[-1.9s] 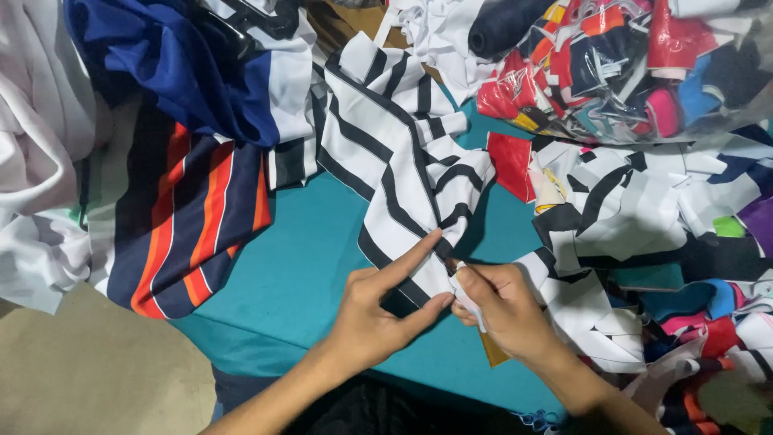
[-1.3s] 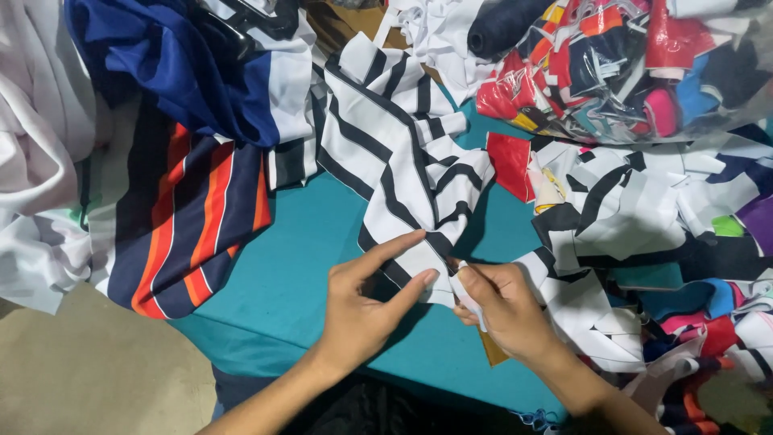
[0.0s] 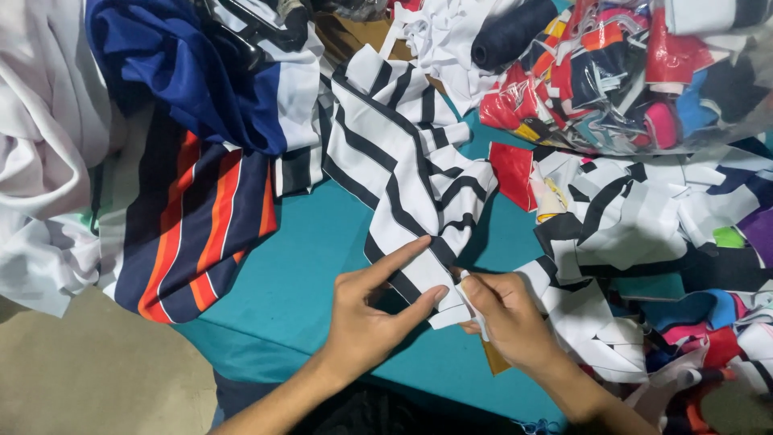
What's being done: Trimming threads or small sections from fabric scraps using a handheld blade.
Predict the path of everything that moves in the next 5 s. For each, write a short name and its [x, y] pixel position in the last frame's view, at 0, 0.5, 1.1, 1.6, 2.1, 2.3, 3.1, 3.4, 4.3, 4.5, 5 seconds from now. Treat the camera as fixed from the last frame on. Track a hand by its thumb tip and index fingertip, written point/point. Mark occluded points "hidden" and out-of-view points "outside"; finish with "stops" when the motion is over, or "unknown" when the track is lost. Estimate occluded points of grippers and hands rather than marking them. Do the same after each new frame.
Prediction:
left hand: [444, 293]/[428, 239] [444, 294]/[429, 240] [445, 295]/[427, 241] [446, 296]/[429, 242] [449, 299]/[433, 245] [447, 298]/[431, 244] [450, 300]/[433, 247] [451, 302]/[434, 249] stops
right hand: [463, 278]/[456, 309] [462, 281]/[438, 279] [463, 280]/[449, 304] [462, 280]/[448, 304] [463, 280]/[441, 296] [464, 279]/[450, 304] [464, 279]/[452, 306] [463, 278]/[459, 311] [466, 276]/[473, 314] [466, 276]/[479, 315] [467, 277]/[469, 314]

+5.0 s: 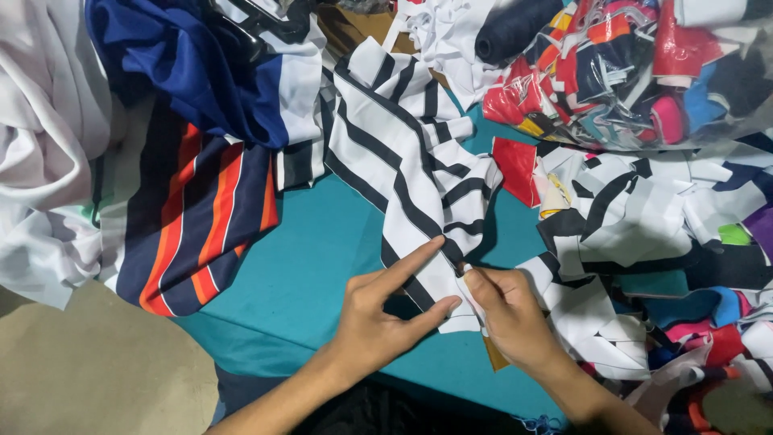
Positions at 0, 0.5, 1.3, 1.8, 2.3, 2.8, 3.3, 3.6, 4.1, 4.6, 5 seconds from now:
white fabric piece with black stripes: [415, 181] [416, 182] [417, 181] [415, 180] [414, 180] [415, 180] [414, 179] [415, 178] [413, 173] [420, 159] [419, 148]
left hand: [457, 302]/[438, 239] [460, 304]/[441, 241] [461, 310]/[439, 239] [459, 302]/[428, 231] [460, 308]/[432, 232] [460, 306]/[430, 232] [458, 304]/[427, 228] [458, 302]/[428, 227] [457, 292]/[426, 216] [473, 261]/[476, 195] [485, 202]/[499, 148]
right hand: [470, 272]/[472, 309] [472, 271]/[480, 309] [471, 271]/[484, 309] [472, 270]/[480, 310] [470, 270]/[482, 310] [469, 270]/[480, 311] [468, 272]/[474, 311] [469, 273]/[482, 311] [466, 265]/[490, 303] [482, 262]/[481, 267] [487, 251]/[483, 232]

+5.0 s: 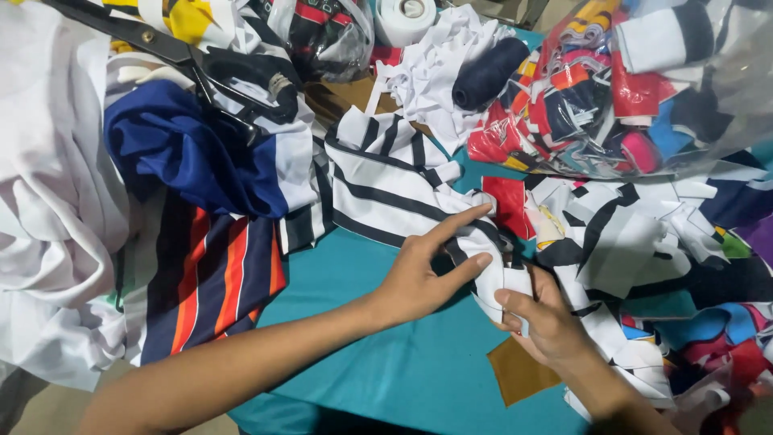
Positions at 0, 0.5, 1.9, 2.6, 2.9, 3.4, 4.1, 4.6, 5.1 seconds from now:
left hand: [487, 256]/[493, 205] [498, 279]/[502, 218] [472, 245]/[479, 220] [485, 275]/[492, 233] [486, 279]/[492, 235] [487, 281]/[494, 238] [487, 284]/[493, 238] [488, 288]/[495, 241] [490, 289]/[497, 244]
right hand: [498, 293]/[492, 273] [494, 299]/[491, 278] [508, 274]/[497, 271] [505, 288]/[471, 326] [506, 291]/[463, 315] [505, 291]/[467, 310] [503, 293]/[463, 318] [504, 292]/[474, 326] [504, 292]/[477, 323]

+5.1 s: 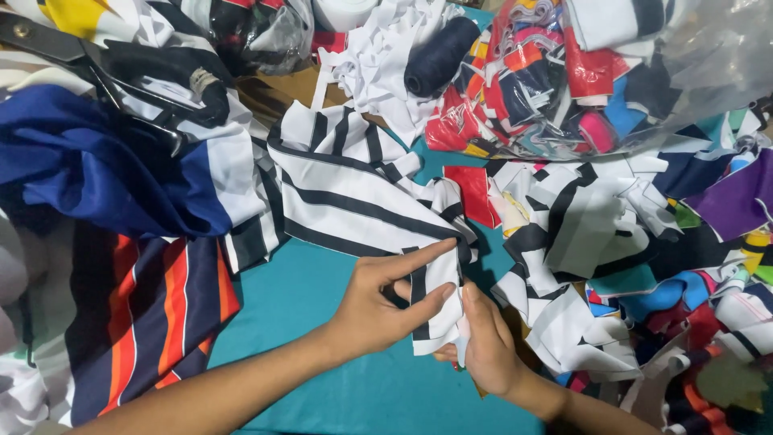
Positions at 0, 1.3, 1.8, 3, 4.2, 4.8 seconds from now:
right hand: [464, 284]/[441, 320] [472, 280]/[437, 320] [468, 283]/[437, 319] [470, 283]/[439, 324] [476, 283]/[435, 281] [470, 281]/[445, 324]

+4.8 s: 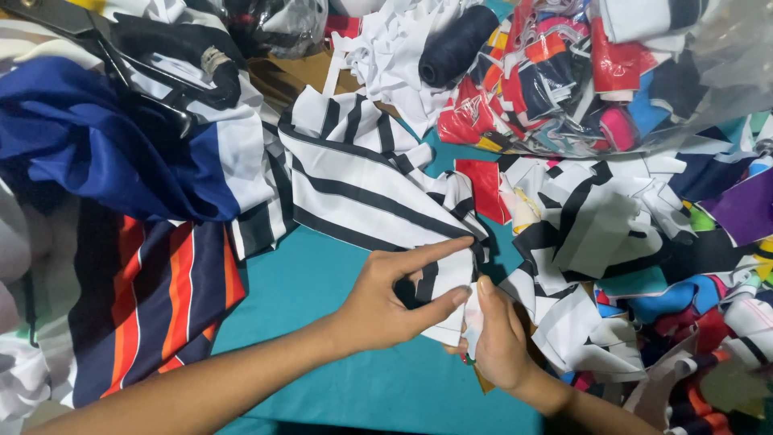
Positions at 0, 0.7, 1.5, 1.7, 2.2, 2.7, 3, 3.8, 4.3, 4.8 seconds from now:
left hand: [465, 293]/[470, 240] [454, 282]/[462, 237] [458, 288]/[466, 229] [455, 289]/[465, 231] [455, 293]/[465, 233] [457, 296]/[470, 240] [456, 300]/[470, 241] [458, 304]/[472, 245] [456, 305]/[471, 244] [450, 270]/[462, 231]
right hand: [480, 278]/[453, 320] [474, 281]/[447, 330] [475, 280]/[447, 331] [474, 280]/[449, 328] [473, 282]/[450, 324] [476, 281]/[449, 323] [477, 280]/[447, 323] [476, 278]/[446, 327] [476, 278]/[435, 297] [473, 277]/[458, 317]

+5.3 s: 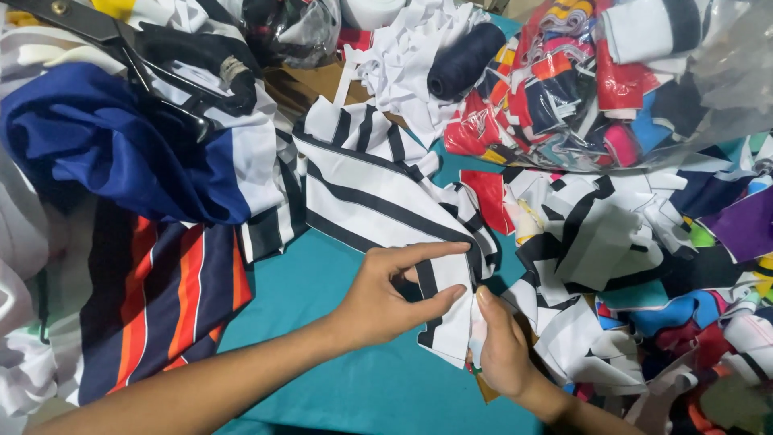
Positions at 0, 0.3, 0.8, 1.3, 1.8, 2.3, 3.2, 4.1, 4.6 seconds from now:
left hand: [462, 289]/[469, 245] [460, 291]/[469, 250] [461, 292]/[469, 249] [460, 290]/[468, 246] [459, 293]/[468, 248] [461, 298]/[469, 251] [462, 302]/[473, 252] [464, 310]/[475, 250] [464, 311]/[475, 251]
right hand: [482, 288]/[439, 295] [483, 291]/[444, 281] [485, 291]/[447, 281] [484, 289]/[446, 274] [485, 291]/[446, 284] [485, 290]/[448, 286] [485, 290]/[448, 282] [490, 287]/[453, 278] [485, 286]/[446, 275]

